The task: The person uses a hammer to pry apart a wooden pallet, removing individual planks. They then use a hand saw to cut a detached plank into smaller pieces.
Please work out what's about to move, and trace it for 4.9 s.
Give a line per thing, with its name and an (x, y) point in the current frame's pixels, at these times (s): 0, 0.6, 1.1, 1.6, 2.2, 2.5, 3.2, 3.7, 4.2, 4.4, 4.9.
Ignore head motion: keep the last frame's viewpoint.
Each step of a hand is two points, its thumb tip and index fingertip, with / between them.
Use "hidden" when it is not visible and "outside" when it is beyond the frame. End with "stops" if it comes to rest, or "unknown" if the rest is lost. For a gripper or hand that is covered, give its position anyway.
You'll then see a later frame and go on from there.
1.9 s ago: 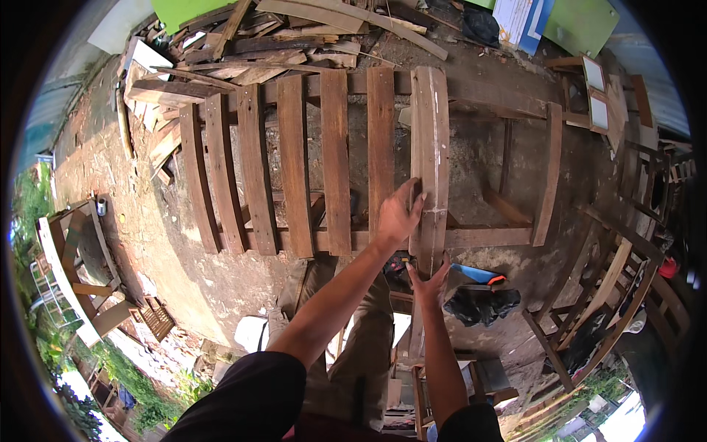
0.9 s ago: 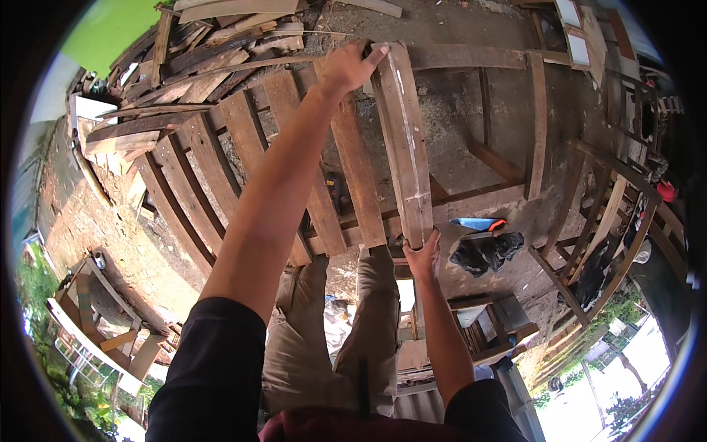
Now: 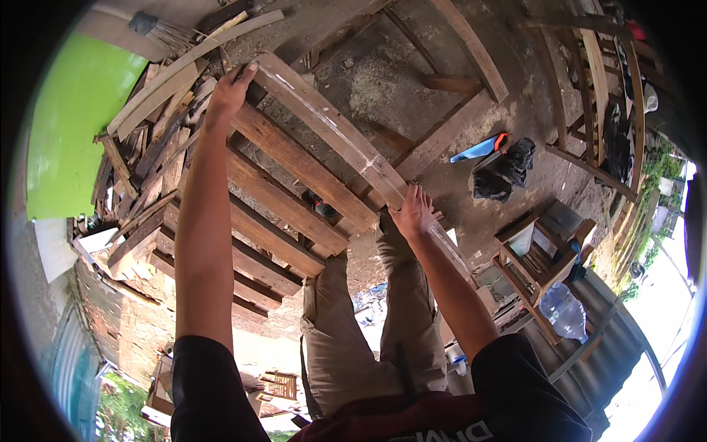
long wooden beam with white paint streak: (370, 166) (369, 177) (355, 184) (353, 186) (352, 182) (352, 178) (358, 178) (359, 178) (363, 182) (367, 182) (378, 193)
left hand: (256, 64)/(245, 63) (245, 53)/(222, 66) (238, 50)/(210, 65) (235, 53)/(215, 64) (223, 53)/(204, 80) (223, 59)/(212, 77) (233, 52)/(225, 73) (231, 54)/(218, 58) (236, 43)/(222, 60) (260, 44)/(238, 38) (387, 161)/(385, 152)
right hand: (392, 205)/(410, 183) (399, 211)/(427, 194) (411, 200)/(381, 206) (402, 202)/(381, 210) (412, 205)/(389, 210) (412, 206)/(390, 210) (415, 204)/(394, 207) (417, 202)/(395, 205) (400, 205)/(390, 204) (396, 200)/(387, 201) (384, 205)/(372, 207)

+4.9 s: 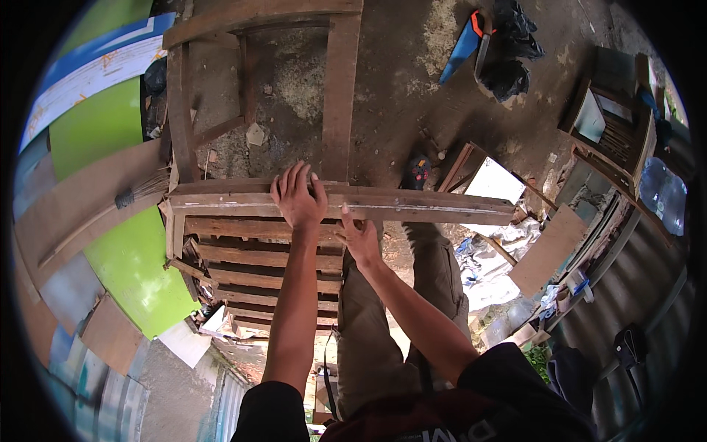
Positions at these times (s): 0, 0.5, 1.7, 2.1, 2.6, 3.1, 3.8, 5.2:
long wooden beam with white paint streak: (331, 202) (362, 205) stops
hand saw with orange handle: (463, 46) (463, 46) (463, 46) (463, 42) (464, 38) (464, 38) (439, 51) (533, 433)
left hand: (313, 172)/(308, 164) (309, 153)/(298, 142) (351, 78)/(332, 47) unknown
right hand: (342, 209)/(345, 211) (477, 138)/(466, 147) (432, 72)/(442, 79) (442, 65)/(457, 72) (439, 59)/(452, 64) (445, 53)/(462, 65) (445, 54)/(442, 57) (526, 363)/(550, 353)

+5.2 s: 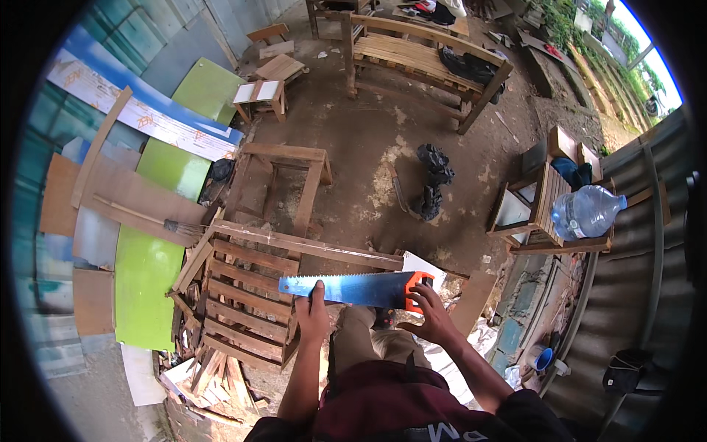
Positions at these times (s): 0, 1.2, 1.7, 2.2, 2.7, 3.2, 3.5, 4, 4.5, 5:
long wooden beam with white paint streak: (304, 246) (304, 246) (290, 252) (293, 252) (296, 247) (297, 240) (301, 233) (298, 239) (292, 253) (291, 252)
hand saw with orange handle: (365, 290) (304, 180) (316, 180) (323, 195) (336, 204) (341, 196) (345, 190) (340, 197) (327, 209) (320, 207)
left hand: (317, 281)/(324, 284) (263, 249)/(265, 260) (262, 235)/(246, 253) (259, 234)/(243, 252) (254, 226)/(243, 240) (255, 222)/(248, 235) (256, 219)/(250, 237) (254, 222)/(251, 236) (251, 232)/(250, 243) (249, 232)/(250, 241)
right hand: (402, 323)/(409, 295) (334, 182)/(336, 179) (336, 181)/(338, 179) (341, 177)/(343, 172) (333, 173)/(324, 169) (331, 173)/(320, 169) (337, 171)/(326, 166) (329, 174)/(320, 171) (327, 181)/(316, 181) (320, 181)/(310, 180)

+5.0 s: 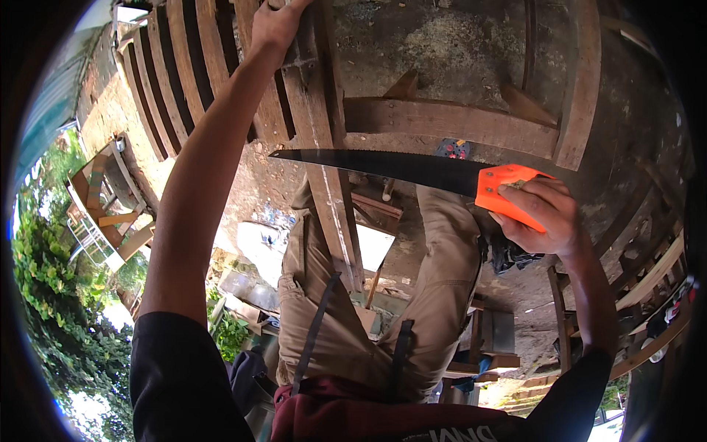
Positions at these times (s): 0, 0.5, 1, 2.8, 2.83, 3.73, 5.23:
long wooden beam with white paint streak: (312, 110) (312, 113) (307, 95) (301, 83) (299, 87) (314, 89) (316, 88)
hand saw with orange handle: (436, 173) (456, 193) (424, 294) (329, 243) (330, 241) (335, 220) (347, 211)
left hand: outside outside outside (318, 12)/(269, 24) (321, 11)/(271, 22) (328, 6)/(274, 16) (331, 6)/(286, 11)
right hand: (500, 215)/(505, 193) (519, 231)/(525, 211) (491, 342)/(471, 335) (387, 316)/(384, 288) (389, 314)/(385, 287) (386, 287)/(385, 259) (415, 255)/(410, 267)

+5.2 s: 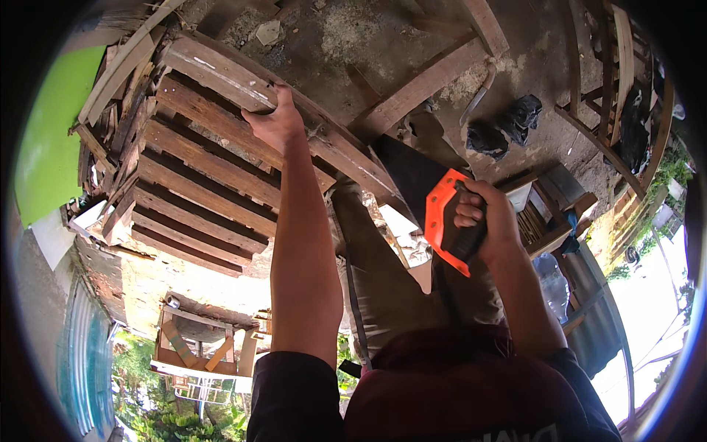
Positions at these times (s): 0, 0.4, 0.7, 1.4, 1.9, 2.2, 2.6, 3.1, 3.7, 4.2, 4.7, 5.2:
long wooden beam with white paint streak: (323, 138) (326, 141) (324, 144) (258, 179) (238, 114) (243, 84) (235, 98) (226, 79) (207, 71) (214, 81) (209, 82) (216, 80)
hand saw with orange handle: (420, 190) (500, 182) (487, 190) (531, 193) (523, 199) (488, 207) (494, 194) (497, 190) (486, 189) (480, 181) (477, 179) (474, 174)
left hand: (283, 82)/(247, 108) (277, 79)/(239, 104) (285, 83)/(230, 112) (210, 176)/(188, 194) (171, 91)/(141, 140) (281, 59)/(206, 97) (310, 110)/(251, 128) (275, 86)/(221, 98) (241, 69)/(188, 86) (287, 102)/(237, 126) (288, 105)/(239, 126) (291, 100)/(238, 125)
right hand: (470, 182)/(473, 190) (512, 212)/(506, 216) (511, 220)/(504, 226) (544, 229)/(536, 232) (533, 241)/(526, 236) (509, 244)/(501, 248) (512, 232)/(505, 237) (512, 228)/(507, 234) (501, 225)/(494, 224) (493, 220)/(487, 220) (491, 218)/(484, 219) (488, 210)/(481, 212)

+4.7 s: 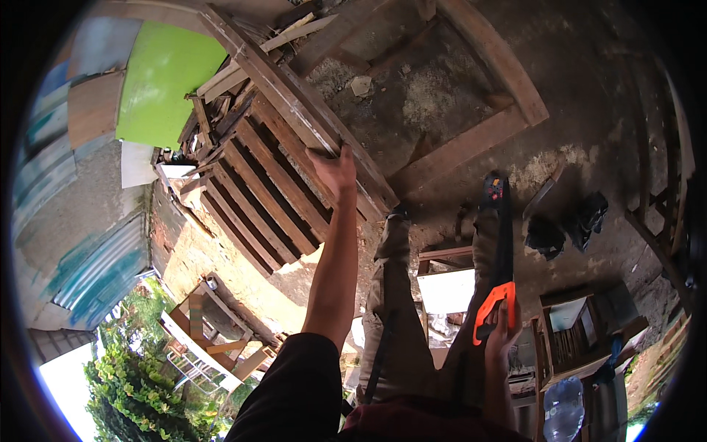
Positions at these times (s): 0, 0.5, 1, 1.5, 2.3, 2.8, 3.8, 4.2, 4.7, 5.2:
hand saw with orange handle: (503, 260) (498, 253) (497, 249) (498, 253) (491, 251) (490, 247) (480, 240) (488, 246) (490, 246) (484, 243)
left hand: (347, 146)/(307, 150) (350, 142)/(306, 148) (344, 141)/(305, 149) (346, 138)/(304, 143) (348, 138)/(307, 144) (349, 142)/(310, 146) (358, 158)/(321, 160) (358, 157)/(329, 160) stops
right hand: (505, 305)/(499, 305) (502, 294)/(496, 295) (500, 282)/(496, 280) (498, 288)/(496, 281) (489, 287)/(493, 277) (492, 281)/(493, 274) (483, 275)/(487, 264) (491, 276)/(492, 267) (491, 280)/(495, 269) (485, 277)/(488, 266)

